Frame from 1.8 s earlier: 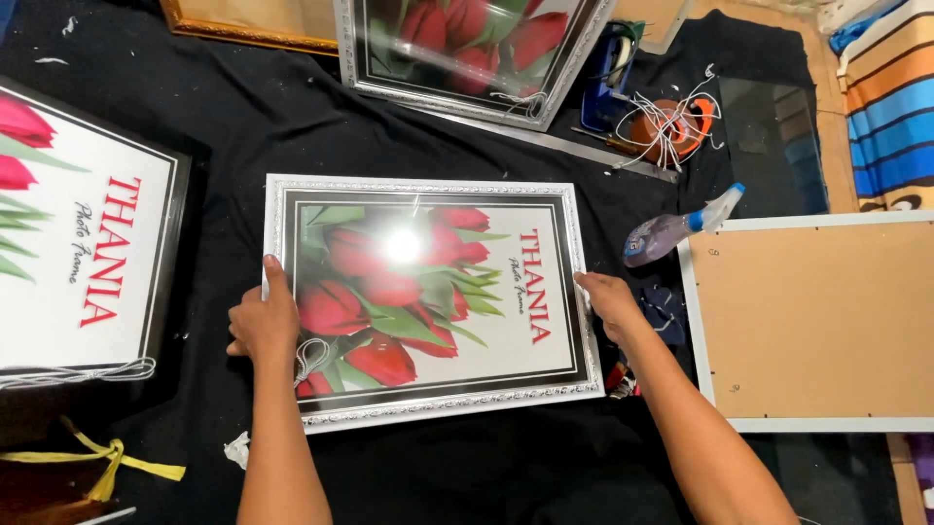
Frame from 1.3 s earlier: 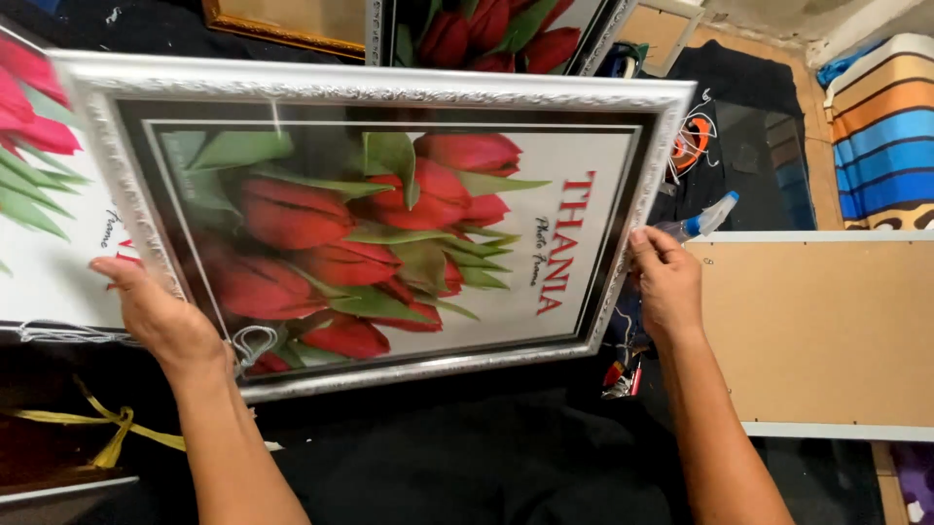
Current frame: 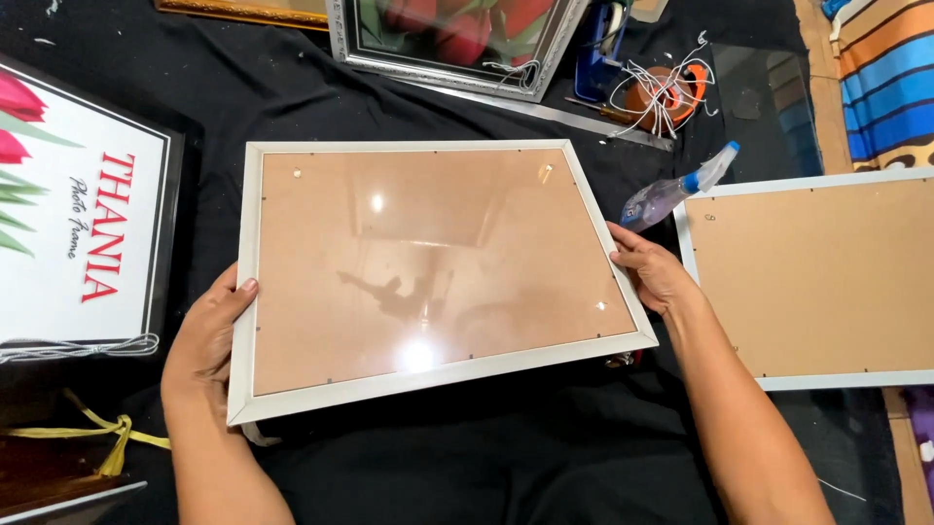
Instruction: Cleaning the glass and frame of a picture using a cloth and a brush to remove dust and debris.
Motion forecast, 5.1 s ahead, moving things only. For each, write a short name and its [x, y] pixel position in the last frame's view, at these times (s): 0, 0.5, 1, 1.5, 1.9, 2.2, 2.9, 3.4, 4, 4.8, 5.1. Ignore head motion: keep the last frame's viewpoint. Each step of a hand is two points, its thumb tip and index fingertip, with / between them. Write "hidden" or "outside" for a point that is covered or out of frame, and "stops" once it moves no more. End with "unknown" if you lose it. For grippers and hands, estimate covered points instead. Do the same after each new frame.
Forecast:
white picture frame with tulip print: [430, 270] [424, 265] [408, 254] stops
navy checked cloth: [655, 271] [655, 271] [655, 271] [627, 298] [741, 352] [615, 419] [594, 324] [575, 334] [569, 326] [550, 317] [566, 330]
left hand: [256, 281]/[273, 260] [267, 280]/[276, 259] [282, 276]/[249, 263] [346, 273]/[297, 259] [510, 329]/[482, 270] [504, 305]/[507, 295] [491, 287]/[489, 286] [493, 292]/[493, 291] [490, 289]/[482, 282] [465, 278]/[506, 296] [459, 277]/[480, 287]
right hand: [612, 258]/[602, 225] [592, 258]/[583, 231] [584, 253]/[574, 231] [649, 279]/[645, 276] [688, 231]/[684, 230] [581, 280]/[576, 270] [562, 260]/[557, 258] [564, 260]/[556, 260] [560, 296]/[554, 277] [554, 293]/[538, 255] [563, 318]/[527, 255]

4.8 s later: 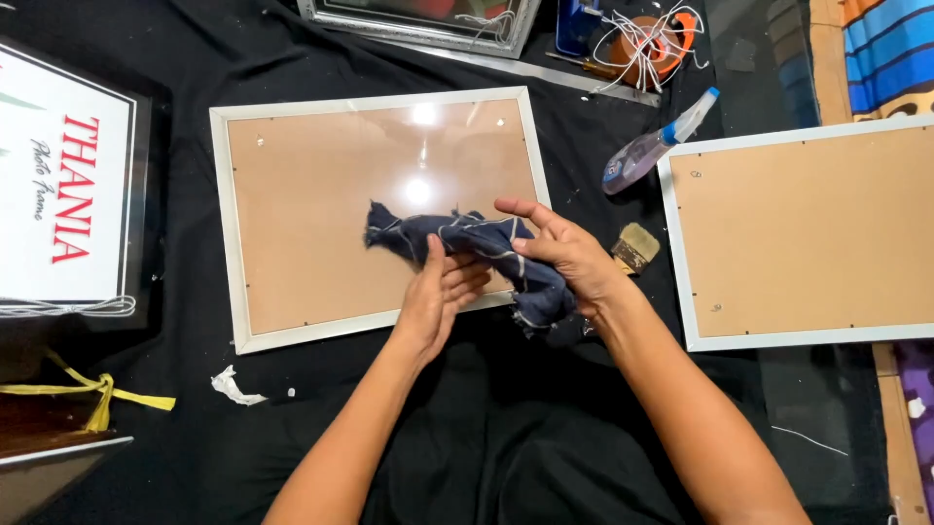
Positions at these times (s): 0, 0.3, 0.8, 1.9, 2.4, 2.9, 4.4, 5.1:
white picture frame with tulip print: [385, 214] [385, 214] [385, 214] [385, 214] [398, 199] [392, 205] [405, 220] [411, 216]
navy checked cloth: [474, 248] [488, 259] [413, 229] [438, 213] [440, 212] [388, 260] [360, 275] [411, 255]
left hand: [430, 234]/[479, 256] [428, 235]/[453, 247] [354, 206]/[337, 205] [373, 241]/[293, 215] [262, 261]/[236, 262] [264, 240]/[245, 264] [321, 224]/[277, 223] [328, 219]/[284, 213]
right hand: [522, 248]/[507, 211] [524, 269]/[491, 208] [526, 246]/[518, 220] [500, 253]/[503, 224] [473, 259]/[474, 220] [343, 331]/[326, 291] [383, 315]/[379, 271] [372, 284]/[360, 243]

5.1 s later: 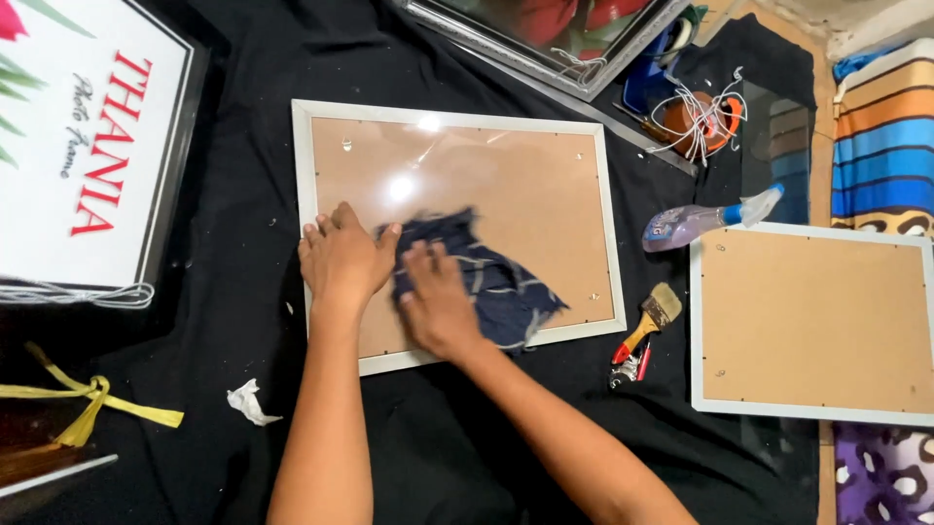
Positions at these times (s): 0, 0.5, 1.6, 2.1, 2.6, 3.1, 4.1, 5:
navy checked cloth: [474, 280] [520, 203] [571, 141] [404, 138] [381, 286] [565, 276] [563, 305] [550, 260]
left hand: [396, 228]/[338, 208] [387, 232]/[343, 210] [487, 309]/[469, 258] [302, 202]/[257, 189] [369, 223]/[330, 201] [370, 237]/[326, 209] [355, 223]/[324, 211] [351, 222]/[312, 212]
right hand: [411, 299]/[407, 254] [526, 214]/[540, 183] [558, 148]/[590, 131] [309, 152]/[324, 126] [337, 399]/[316, 356] [573, 306]/[575, 279] [557, 316]/[572, 281] [550, 259]/[573, 231]

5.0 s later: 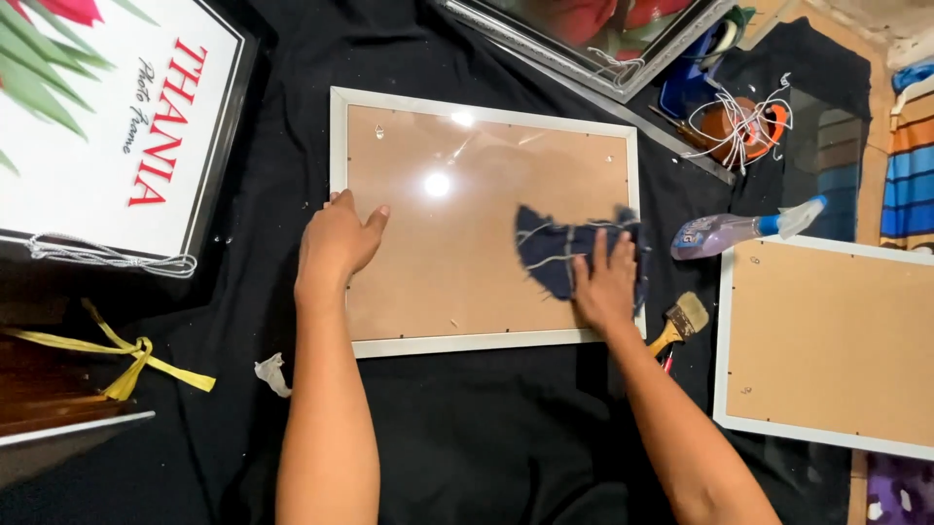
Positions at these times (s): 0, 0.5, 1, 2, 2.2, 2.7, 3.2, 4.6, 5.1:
white picture frame with tulip print: [489, 223] [489, 223] [490, 223] [476, 231] [484, 227] [484, 223] [464, 220] [488, 239] [484, 227]
navy checked cloth: [575, 260] [460, 257] [597, 164] [632, 127] [638, 211] [540, 361] [303, 297] [605, 327] [419, 291]
left hand: [382, 208]/[345, 198] [386, 205]/[340, 197] [397, 213]/[349, 200] [392, 224]/[347, 199] [391, 222]/[350, 204] [357, 221]/[324, 222] [308, 202]/[266, 196] [398, 224]/[330, 171] [406, 214]/[348, 188]
right hand: [575, 258]/[600, 231] [334, 327]/[335, 274] [593, 192]/[625, 175] [596, 180]/[612, 149] [602, 278]/[605, 241] [512, 362]/[509, 324] [365, 322]/[334, 293] [567, 305]/[574, 276] [328, 341]/[327, 311]

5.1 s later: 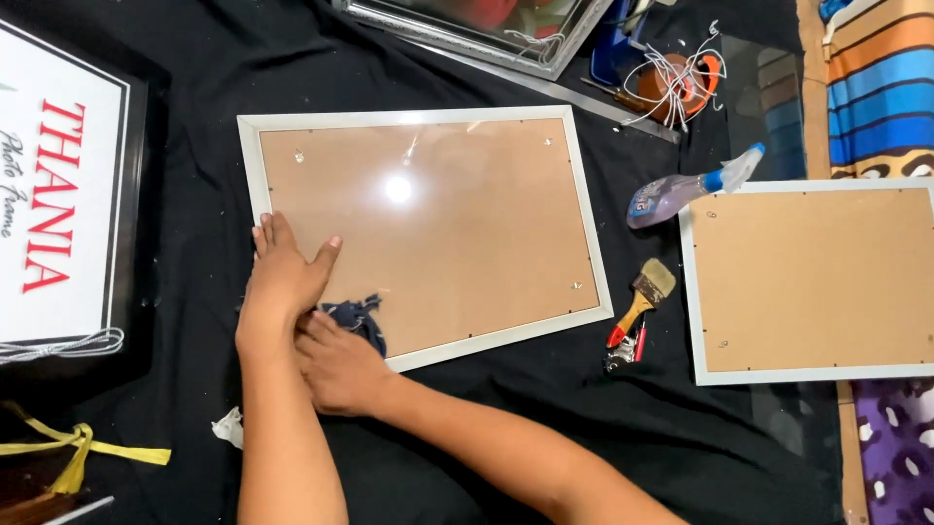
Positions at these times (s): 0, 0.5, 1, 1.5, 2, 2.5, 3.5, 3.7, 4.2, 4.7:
white picture frame with tulip print: [426, 236] [431, 239] [432, 242] [428, 238] [433, 248] [437, 246] [472, 268] [445, 264] [449, 242] [428, 253]
navy checked cloth: [350, 324] [557, 221] [350, 182] [576, 169] [637, 328] [637, 339] stops
left hand: [338, 239]/[275, 220] [327, 232]/[277, 222] [300, 203]/[270, 223] [312, 205]/[274, 224] [309, 223]/[266, 228] [298, 228]/[244, 250] [130, 256]/[136, 217] [89, 293]/[169, 277] [231, 261]/[249, 248] [266, 261]/[258, 295]
right hand: [282, 384]/[276, 353] [540, 212]/[567, 194] [311, 206]/[295, 166] [556, 183]/[556, 155] [625, 337]/[620, 330] [577, 246]/[588, 230] [850, 224]/[718, 192] [695, 254]/[644, 224] [650, 255]/[613, 213] [602, 261]/[598, 242]

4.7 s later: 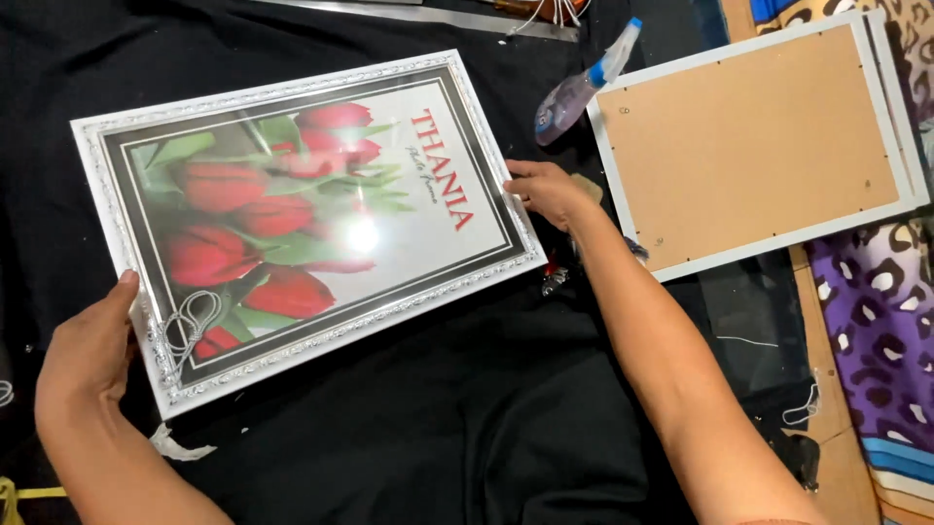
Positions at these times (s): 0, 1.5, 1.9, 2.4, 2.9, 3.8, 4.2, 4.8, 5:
white picture frame with tulip print: [314, 222] [301, 227] [291, 237] [284, 256] [269, 250] [283, 242] [295, 233] [290, 238] [284, 236]
paintbrush with red-tipped handle: hidden hidden [527, 261] [220, 445] [235, 398] [258, 299] [359, 230] [254, 285] [136, 288]
left hand: [130, 273]/[146, 308] [149, 282]/[91, 291] [148, 286]/[91, 290] [60, 301]/[2, 310] [33, 288]/outside [41, 253]/[37, 275] [58, 249]/[48, 275] [55, 251]/[46, 279] [21, 256]/[35, 281]
right hand: [505, 184]/[504, 165] [573, 189]/[596, 195] [521, 260]/[528, 255] [243, 411]/[246, 419] [261, 379]/[265, 376] [259, 291]/[267, 282] [366, 240]/[369, 222] [256, 290]/[260, 269] [158, 289]/[161, 273]

